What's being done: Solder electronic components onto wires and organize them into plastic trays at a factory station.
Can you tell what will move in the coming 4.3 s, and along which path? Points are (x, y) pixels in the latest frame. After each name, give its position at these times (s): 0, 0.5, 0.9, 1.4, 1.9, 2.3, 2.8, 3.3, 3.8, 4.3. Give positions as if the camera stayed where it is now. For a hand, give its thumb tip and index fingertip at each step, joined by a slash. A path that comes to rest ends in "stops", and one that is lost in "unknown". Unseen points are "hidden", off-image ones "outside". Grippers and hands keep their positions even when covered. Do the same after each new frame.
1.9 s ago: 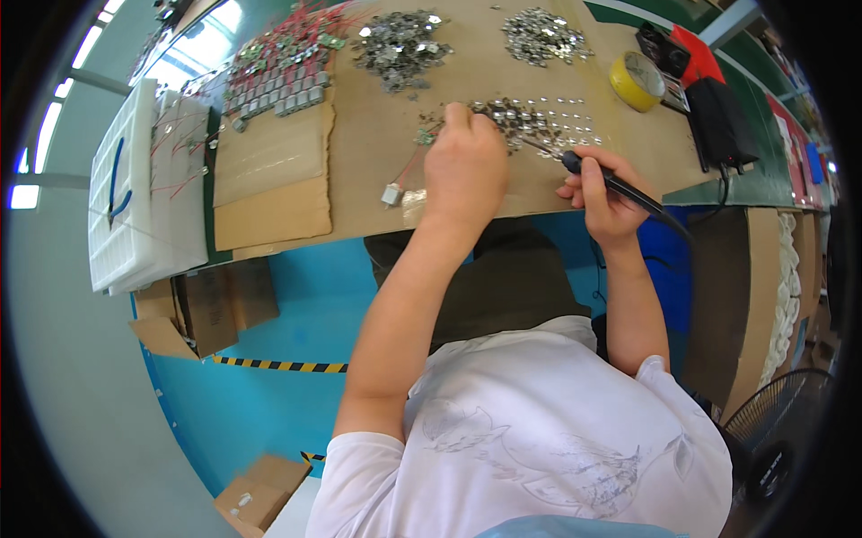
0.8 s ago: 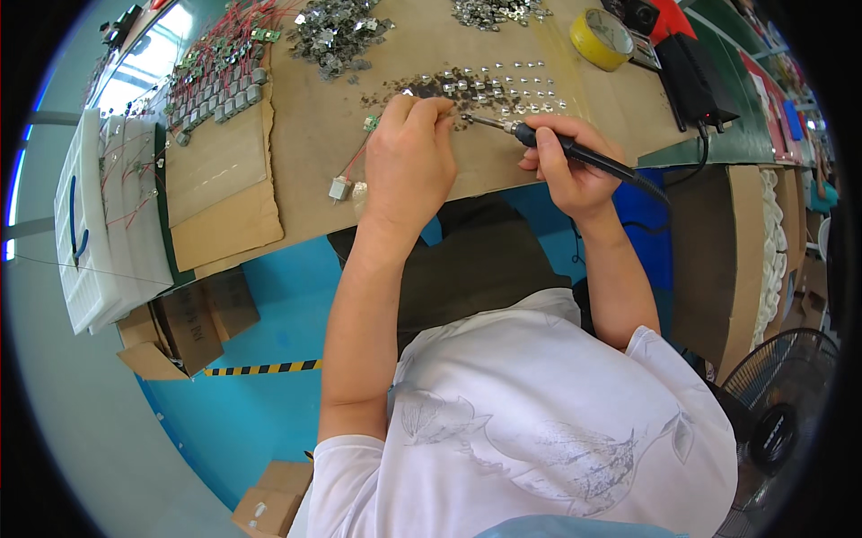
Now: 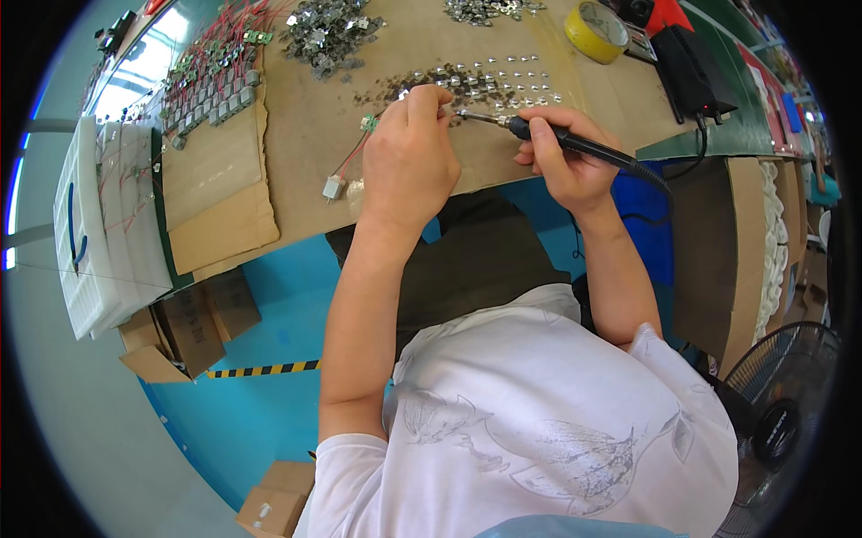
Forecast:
black soldering iron: (556, 136) (556, 135) (556, 136) (556, 136) (609, 98) (617, 61) (408, 7) (434, 9) (452, 13) (530, 79)
gray battery with red wires and green board: (337, 183) (335, 183) (335, 183) (335, 184) (337, 179) (350, 179) (359, 169) (354, 174) (343, 178) (185, 208)
left hand: (443, 117)/(443, 101) (442, 114)/(446, 95) (438, 118)/(447, 96) (437, 120)/(446, 97) (444, 111)/(447, 91) (448, 125)/(459, 102) (455, 124)/(460, 96) (450, 117)/(457, 97) (446, 115)/(446, 97) (407, 132)/(394, 124)
right hand: (532, 125)/(524, 113) (532, 125)/(524, 113) (534, 125)/(525, 114) (532, 126)/(523, 114) (577, 81)/(578, 60) (591, 32)/(589, 5) (396, 23)/(374, 5) (414, 14)/outside (427, 27)/(408, 2) (475, 87)/(486, 51)

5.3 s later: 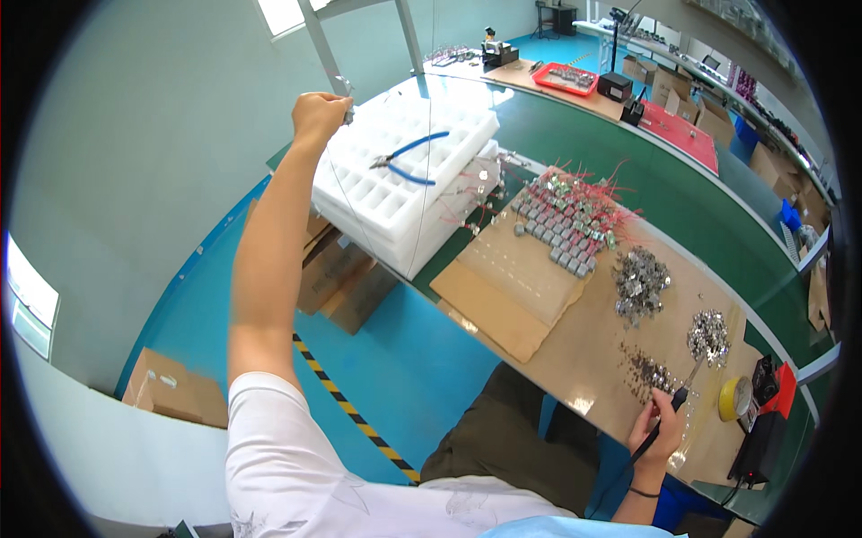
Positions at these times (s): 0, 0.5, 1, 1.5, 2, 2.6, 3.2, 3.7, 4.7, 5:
black soldering iron: (663, 420) (660, 426) (657, 419) (655, 413) (648, 393) (644, 393) (669, 409) (654, 400) (654, 398) (674, 415)
gray battery with red wires and green board: (347, 108) (386, 102) hidden hidden hidden hidden hidden hidden hidden hidden
gray battery with red wires and green board: hidden hidden hidden hidden hidden (486, 190) (585, 380) (599, 395) (594, 403) (595, 407)
left hand: (348, 96)/(344, 102) (386, 93)/(380, 103) (403, 99)/(402, 84) (571, 323)/(566, 312) (495, 204)/(483, 207) (482, 186)/(485, 185) (579, 374)/(592, 369) (617, 346)/(618, 328) (630, 340)/(627, 339) (633, 348)/(629, 345)
right hand: (655, 405)/(661, 392) (655, 420)/(656, 404) (653, 414)/(652, 392) (649, 411)/(654, 390) (641, 400)/(647, 383) (634, 398)/(644, 384) (658, 394)/(673, 383) (645, 390)/(652, 377) (643, 389)/(651, 374) (663, 406)/(679, 385)

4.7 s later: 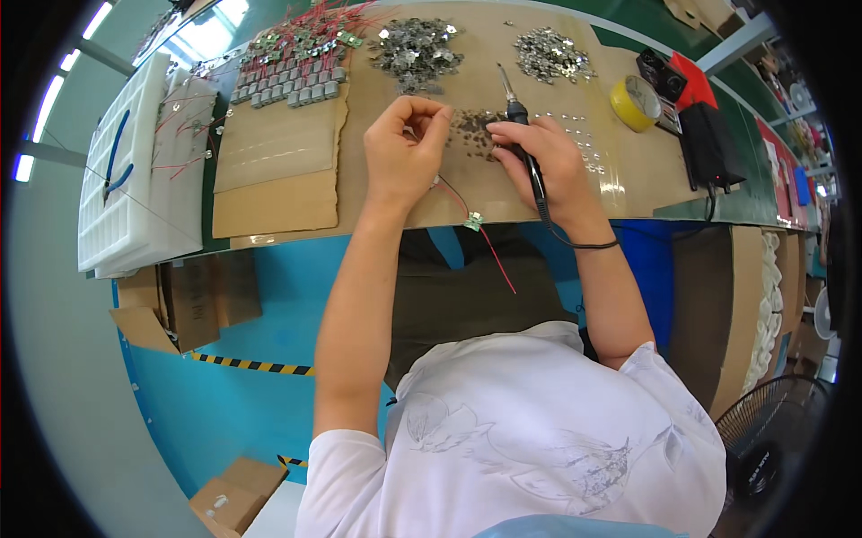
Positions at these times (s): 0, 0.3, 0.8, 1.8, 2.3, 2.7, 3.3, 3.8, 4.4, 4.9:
black soldering iron: (528, 151) (570, 155) (577, 188) (568, 184) (568, 185) (572, 185) (563, 192) (511, 195) (521, 179) (546, 169)
gray battery with red wires and green board: (461, 202) (466, 205) (470, 215) (470, 218) (469, 219) (471, 214) (465, 201) (449, 161) (442, 159) (500, 150)
left hand: (445, 110)/(440, 112) (457, 116)/(449, 116) (468, 141)/(461, 139) (466, 144)/(462, 142) (468, 146)/(464, 142) (470, 142)/(467, 137) (450, 185)/(453, 164) (431, 160)/(429, 150) (430, 162)/(424, 148) (487, 151)/(498, 141)
right hand: (506, 150)/(497, 127) (546, 152)/(547, 119) (552, 176)/(553, 161) (543, 171)/(545, 160) (542, 172)/(544, 161) (546, 171)/(548, 158) (538, 178)/(528, 154) (487, 197)/(487, 168) (498, 174)/(492, 153) (515, 162)/(514, 133)

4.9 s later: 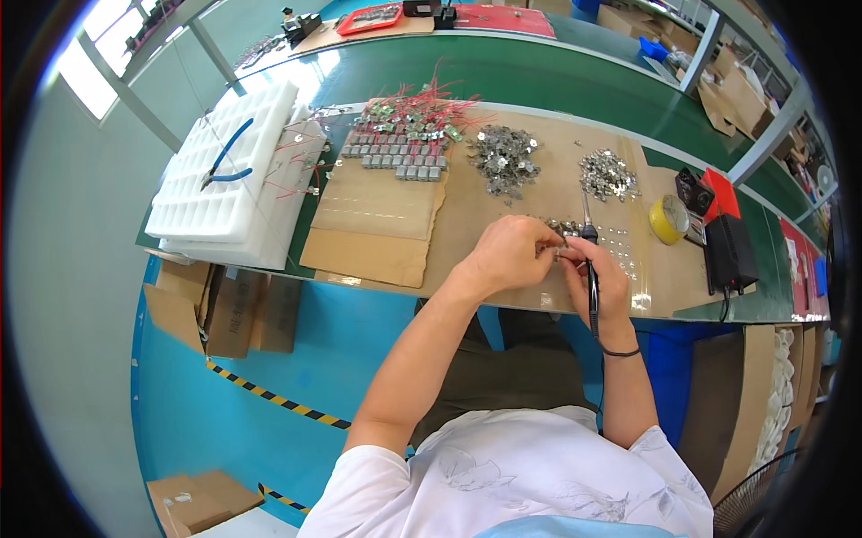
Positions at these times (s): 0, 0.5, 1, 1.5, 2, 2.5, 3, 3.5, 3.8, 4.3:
black soldering iron: (591, 269) (594, 273) (598, 285) (622, 283) (619, 280) (617, 280) (617, 280) (617, 281) (623, 279) (626, 274)
gray battery with red wires and green board: (558, 250) (553, 252) (546, 278) (478, 256) stops
left hand: (547, 250)/(557, 243) (543, 250)/(542, 243) (545, 250)/(540, 245) (546, 254)/(542, 252) stops
right hand: (568, 261)/(572, 238) (573, 265)/(580, 242) (580, 273)/(585, 246) (605, 276)/(605, 262) (601, 273)/(600, 261) (600, 273)/(599, 260) (600, 273)/(599, 260) (600, 274)/(599, 261) (606, 273)/(607, 258) (610, 262)/(612, 242)

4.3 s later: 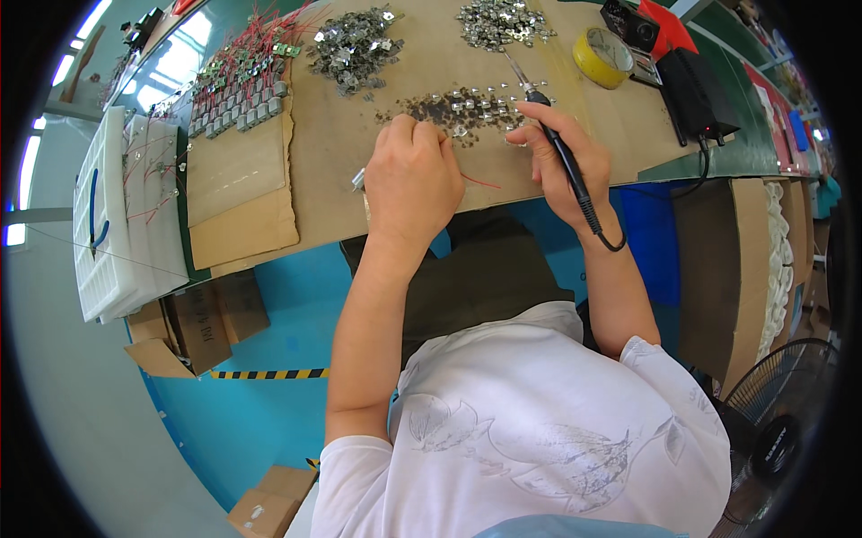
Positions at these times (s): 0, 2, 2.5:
black soldering iron: (556, 140) (581, 147) (538, 151)
right hand: (528, 130)/(523, 103) (549, 138)/(547, 117) (518, 139)/(509, 117)

